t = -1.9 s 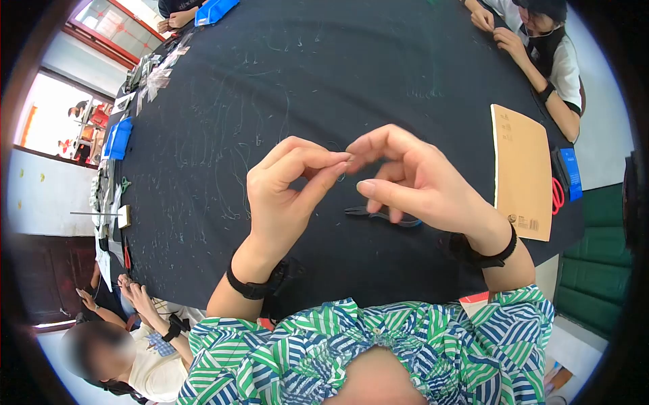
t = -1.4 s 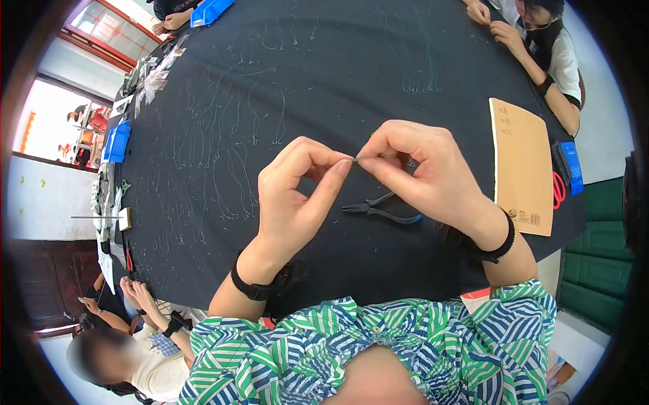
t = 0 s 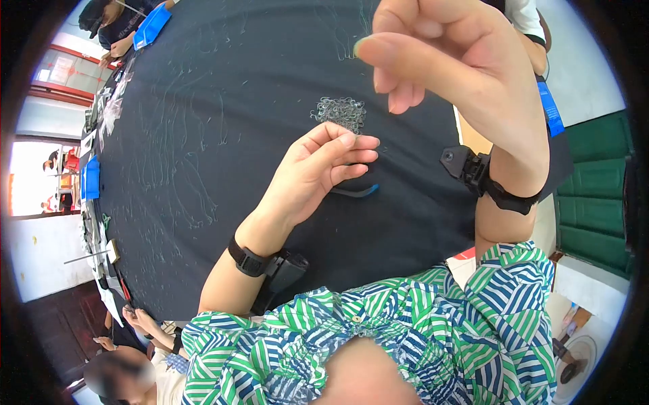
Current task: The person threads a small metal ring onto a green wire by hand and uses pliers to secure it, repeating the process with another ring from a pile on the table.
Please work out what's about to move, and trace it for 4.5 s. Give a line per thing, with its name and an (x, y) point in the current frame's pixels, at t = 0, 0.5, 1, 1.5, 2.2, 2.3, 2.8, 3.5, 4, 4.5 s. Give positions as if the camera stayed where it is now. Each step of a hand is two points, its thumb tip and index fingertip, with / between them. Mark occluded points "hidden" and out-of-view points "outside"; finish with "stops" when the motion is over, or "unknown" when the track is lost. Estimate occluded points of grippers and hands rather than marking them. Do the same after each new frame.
thin green wire with small metal ring: (358, 96) (356, 91) (357, 94) (365, 107) (284, 132) (282, 133) (285, 135) (284, 99) (312, 80) (297, 92)
left hand: (347, 133)/(354, 138) (345, 128)/(350, 133) (351, 134)/(353, 139) (317, 132)/(320, 133) (278, 145)/(270, 136) (277, 145)/(269, 135) (277, 145)/(277, 136) (259, 116)/(268, 99) (302, 124)/(313, 123) (278, 148)/(278, 143)
right hand: (379, 48)/(381, 51) (374, 41)/(382, 48) (372, 44)/(380, 50) (391, 36)/(400, 39) (298, 135)/(302, 124) (298, 133)/(302, 125) (299, 137)/(306, 128) (298, 107)/(299, 110) (328, 50)/(312, 57) (354, 20)/(331, 24)

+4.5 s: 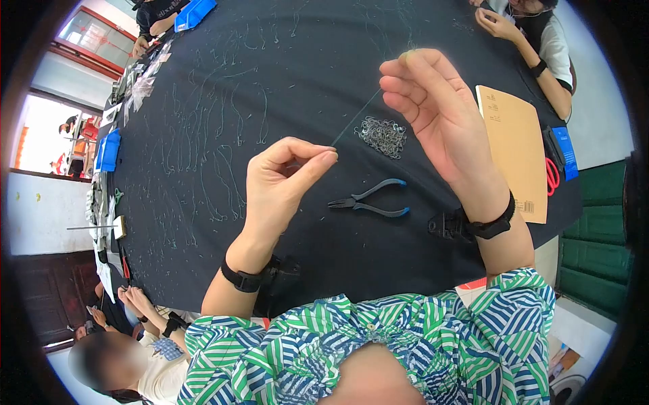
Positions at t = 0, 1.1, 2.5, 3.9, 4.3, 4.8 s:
thin green wire with small metal ring: (360, 112) (311, 103) (137, 183) (150, 69) (188, 93) hidden
left hand: (329, 159)/(329, 155) (241, 137)/(234, 131) (128, 188)/(126, 192) (145, 61)/(144, 67) (184, 89)/(182, 89) (193, 140)/(191, 139)
right hand: (423, 61)/(402, 59) (409, 70)/(390, 68) (382, 235)/(368, 206) (396, 205)/(381, 173) (392, 193)/(381, 165) (417, 146)/(413, 122)

